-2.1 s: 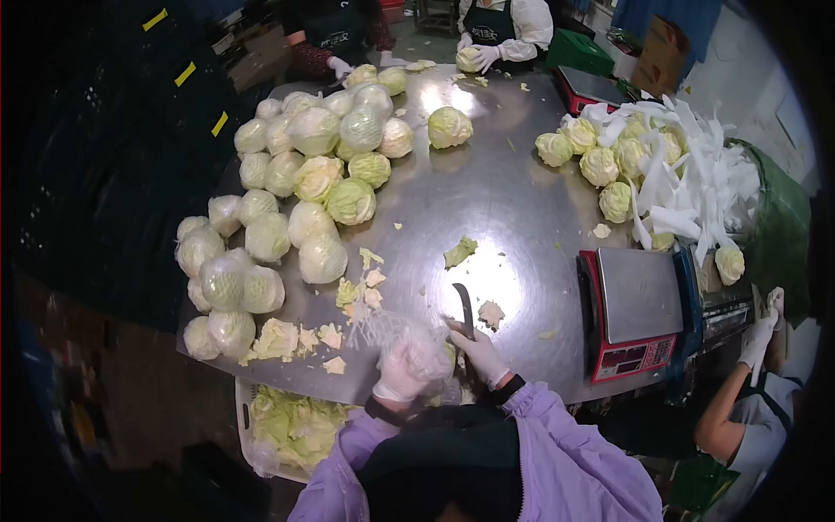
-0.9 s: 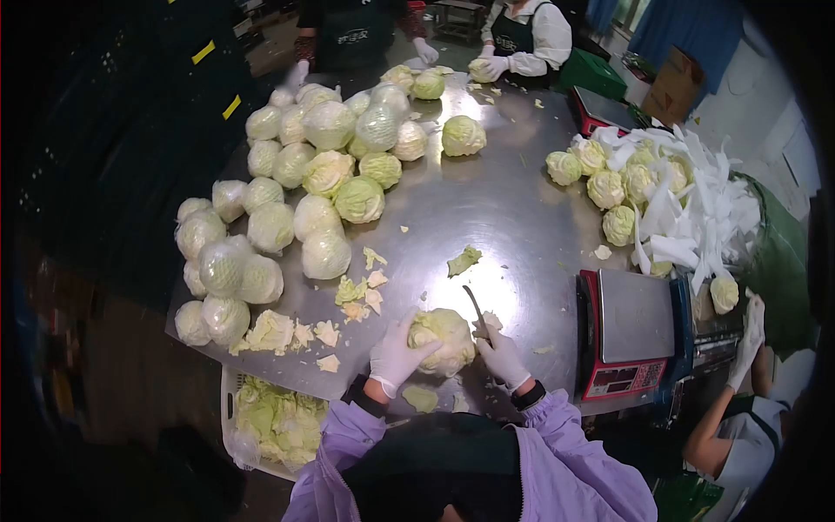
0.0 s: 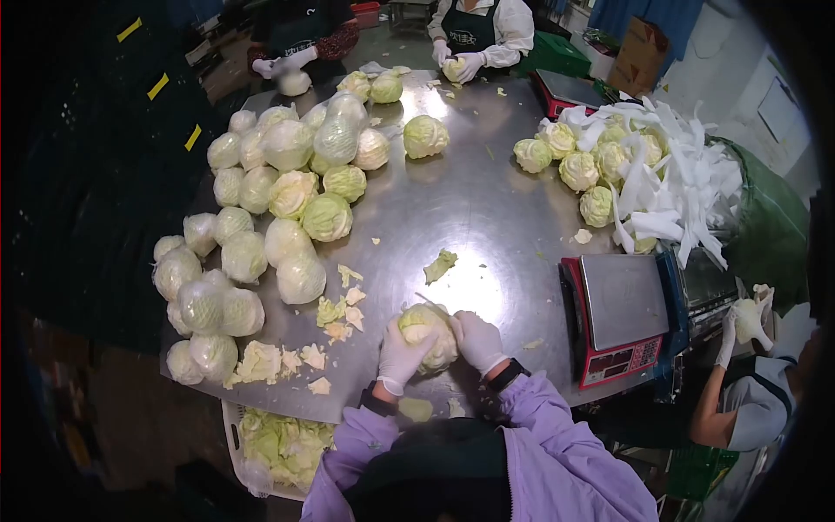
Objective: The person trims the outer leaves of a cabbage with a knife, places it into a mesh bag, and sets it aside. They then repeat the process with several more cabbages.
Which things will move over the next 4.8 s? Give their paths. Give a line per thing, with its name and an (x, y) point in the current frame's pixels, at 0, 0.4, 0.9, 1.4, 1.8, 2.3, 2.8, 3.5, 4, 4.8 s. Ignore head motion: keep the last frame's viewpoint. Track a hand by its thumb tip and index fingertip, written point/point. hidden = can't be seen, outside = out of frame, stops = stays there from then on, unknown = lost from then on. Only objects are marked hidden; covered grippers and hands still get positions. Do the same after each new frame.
curved knife: (438, 309) (467, 314) (454, 312) (437, 309) (432, 295) (449, 285) (426, 292) (445, 317) (382, 349) (399, 325)
pale green cabbage: (427, 337) (410, 346) (424, 345) (428, 342) (433, 342) (429, 351) (408, 364) (412, 356) (384, 370) (342, 367)
bunch of loose cabbage leaves: hidden (453, 338) (454, 354) (456, 380) (456, 380) (456, 380) (456, 380) (456, 380) (456, 380) (448, 329)
left hand: (435, 338)/(399, 316) (407, 356)/(376, 323) (438, 361)/(403, 327) (440, 356)/(406, 320) (442, 352)/(414, 318) (427, 366)/(412, 325) (401, 392)/(395, 350) (428, 377)/(403, 336) (390, 391)/(367, 350) (308, 369)/(326, 353)
right hand: (451, 321)/(458, 325) (467, 327)/(477, 332) (432, 341)/(435, 318) (444, 332)/(449, 312) (443, 309)/(450, 313) (453, 306)/(461, 310) (433, 314)/(440, 316) (456, 342)/(455, 337) (398, 370)/(395, 335) (415, 350)/(415, 344)

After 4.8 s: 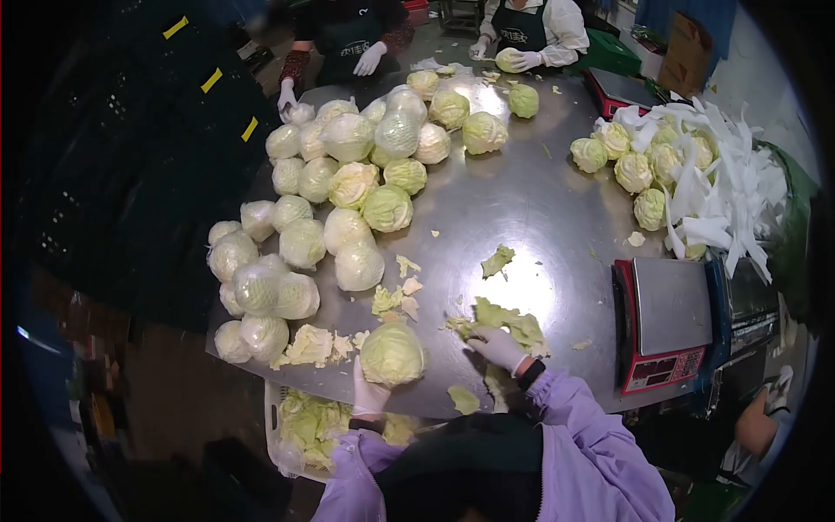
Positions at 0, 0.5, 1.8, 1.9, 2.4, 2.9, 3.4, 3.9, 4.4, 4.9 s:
curved knife: (455, 315) (468, 300) (556, 239) (503, 260) (366, 403) (552, 306) (501, 288) (503, 310) (477, 333) (483, 362)
pale green cabbage: (393, 355) (434, 384) (622, 198) stops
green cabbage: (386, 207) (386, 207) (386, 207) (386, 207) (386, 207) (386, 207) (390, 210) (463, 316) (442, 373) (463, 363)
bunch of loose cabbage leaves: (502, 322) (520, 322) (520, 322) (513, 326) (304, 421) (272, 420) hidden hidden hidden hidden
left hand: (359, 354)/(379, 340) (434, 373)/(452, 358) (527, 402)/(551, 371) (526, 400)/(552, 376) (349, 426)/(331, 409) (371, 264)/(335, 227) (405, 229)/(378, 190) (447, 318)/(449, 309) (444, 391)/(406, 355) (483, 379)/(443, 340)
right hand: (467, 343)/(468, 337) (456, 334)/(457, 338) (543, 253)/(541, 239) (510, 278)/(514, 248) (380, 410)/(364, 388) (545, 325)/(550, 324) (494, 310)/(489, 302) (493, 316)/(485, 318) (474, 349)/(469, 347) (489, 379)/(496, 379)

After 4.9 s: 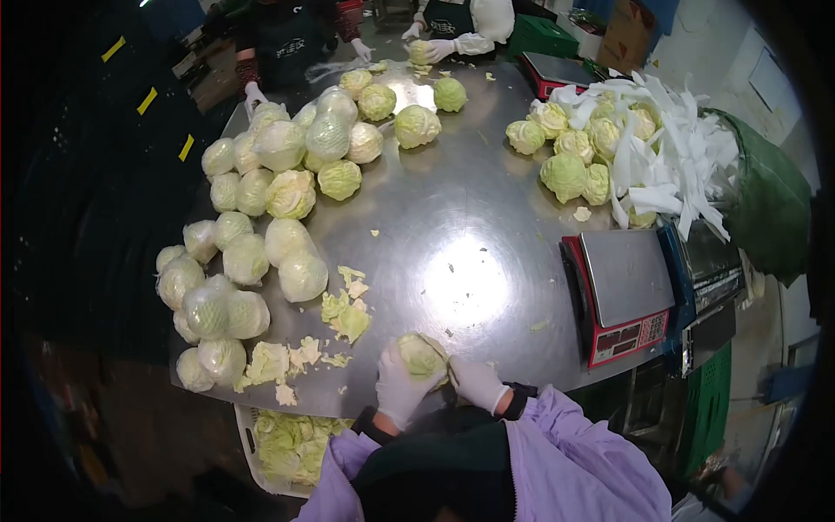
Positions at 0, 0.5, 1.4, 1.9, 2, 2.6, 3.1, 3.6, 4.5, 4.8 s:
curved knife: (440, 356) (441, 348) (416, 320) (419, 348) (426, 350) (420, 342) (417, 339) (392, 310) (397, 355) (408, 342)
green cabbage: (419, 360) (417, 360) (419, 367) (407, 378) (408, 376) (378, 378) (347, 377) (393, 358) (345, 380) (358, 373)
bunch of loose cabbage leaves: hidden hidden hidden hidden hidden (410, 361) (403, 370) (420, 397) (391, 388) (376, 394)
left hand: (442, 373)/(395, 339) (435, 380)/(388, 342) (428, 388)/(390, 354) (425, 399)/(380, 371) (424, 396)/(379, 369) (374, 394)/(350, 368) (337, 386)/(329, 369) (365, 360)/(352, 339) (329, 386)/(323, 379) (345, 423)/(311, 347)
right hand: (449, 372)/(455, 371) (450, 366)/(446, 355) (434, 334)/(440, 332) (423, 379)/(429, 353) (430, 379)/(433, 354) (419, 378)/(418, 357) (417, 372)/(418, 338) (392, 338)/(389, 325) (405, 379)/(405, 372) (418, 347)/(397, 355)

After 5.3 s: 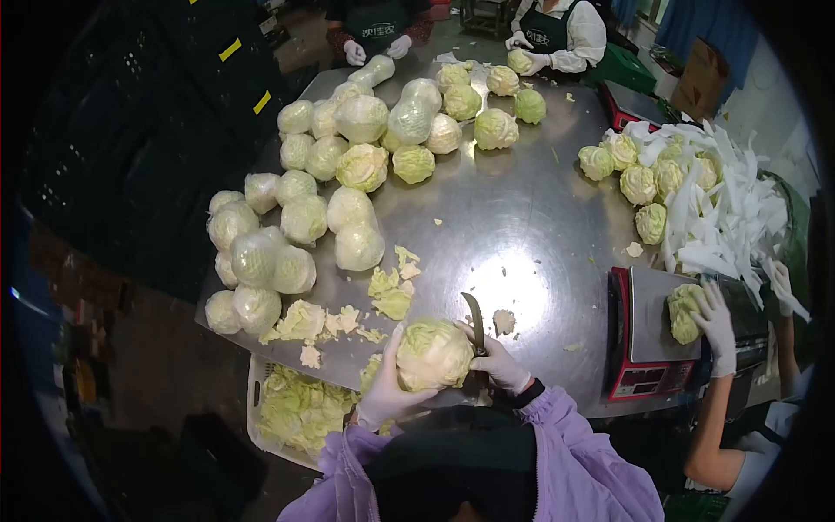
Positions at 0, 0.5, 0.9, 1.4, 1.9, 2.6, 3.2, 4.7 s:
curved knife: (478, 328) (486, 330) (545, 311) (561, 267) (437, 345) (500, 288) (493, 203) (470, 348)
green cabbage: (433, 355) (446, 339) (507, 307) (606, 196) stops
yellowish cabbage: (361, 167) (361, 167) (361, 167) (361, 167) (361, 167) (369, 167) (446, 206) (438, 354)
bunch of loose cabbage leaves: (378, 375) (378, 375) (399, 373) (374, 410) (364, 411) hidden hidden hidden
left hand: (439, 395)/(394, 326) (427, 360)/(421, 341) (468, 359)/(461, 320) (397, 380)/(383, 352) (345, 296)/(309, 276) (370, 171)/(348, 154) (448, 230)/(424, 187) (462, 372)/(426, 328)
right hand: (467, 367)/(455, 325) (489, 340)/(464, 346) (553, 310)/(521, 298) (547, 271)/(539, 268) (440, 369)/(431, 365) (490, 305)/(479, 302) (485, 210)/(480, 210) (483, 373)/(482, 348)

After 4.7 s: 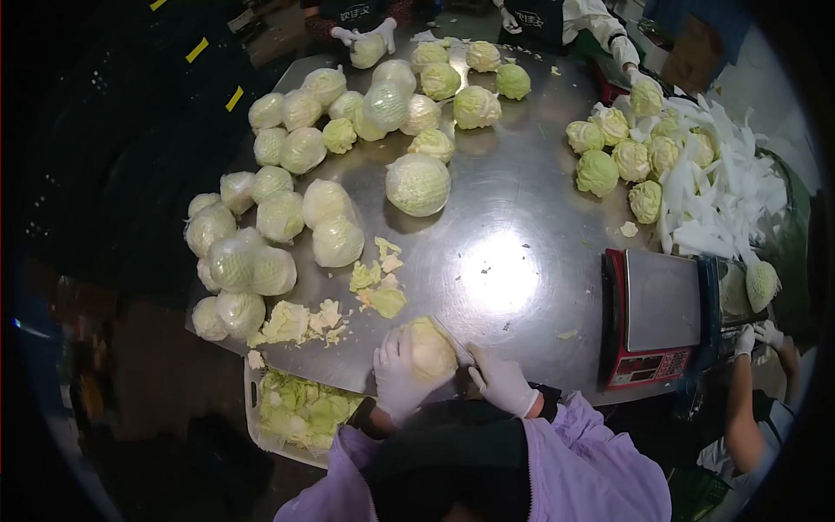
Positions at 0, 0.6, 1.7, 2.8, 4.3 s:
curved knife: (455, 346) (455, 340) (420, 315) (402, 344) (459, 319)
yellowish cabbage: (423, 352) (431, 337) (407, 357) (386, 375) (419, 358)
left hand: (449, 371)/(407, 328) (454, 350)/(416, 314) (410, 368)/(370, 339) (404, 375)/(361, 353) (438, 378)/(417, 338)
right hand: (471, 371)/(468, 345) (467, 369)/(469, 360) (431, 328)/(433, 324) (419, 364)/(420, 341) (453, 347)/(468, 314)

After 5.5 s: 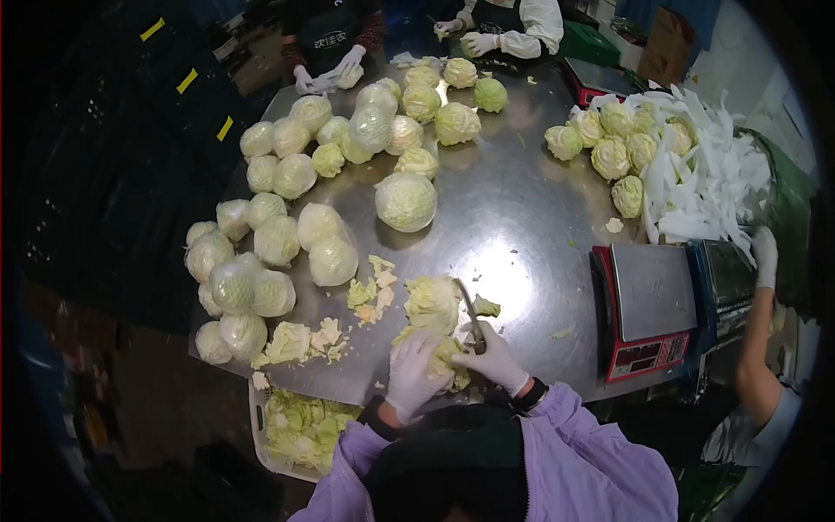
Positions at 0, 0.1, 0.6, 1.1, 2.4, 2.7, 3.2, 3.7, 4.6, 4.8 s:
curved knife: (471, 317) (470, 316) (465, 312) (460, 308) (532, 273) (416, 292) (406, 242) (460, 263) (460, 360) (468, 371)
yellowish cabbage: (431, 359) (430, 357) (413, 362) (355, 362) (572, 163) stops
large plastic-wrapped cabbage: (406, 201) (406, 201) (406, 201) (406, 201) (406, 201) (406, 201) (399, 219) (418, 275) (437, 371) (436, 370)
bunch of loose cabbage leaves: (432, 301) (432, 301) (432, 301) (432, 301) (405, 331) (306, 419) (305, 430) stops
left hand: (451, 372)/(439, 339) (449, 371)/(437, 338) (417, 373)/(393, 339) (373, 361)/(367, 336) (447, 364)/(437, 324) (325, 417)/(295, 400) (384, 279)/(362, 263) (404, 301)/(382, 274) (453, 372)/(420, 340) (452, 370)/(420, 340)
right hand: (457, 352)/(461, 330) (448, 356)/(458, 325) (453, 349)/(467, 311) (452, 334)/(449, 320) (517, 276)/(512, 274) (413, 310)/(406, 298) (422, 247)/(417, 222) (448, 276)/(444, 271) (470, 383)/(478, 377) (481, 392)/(488, 389)

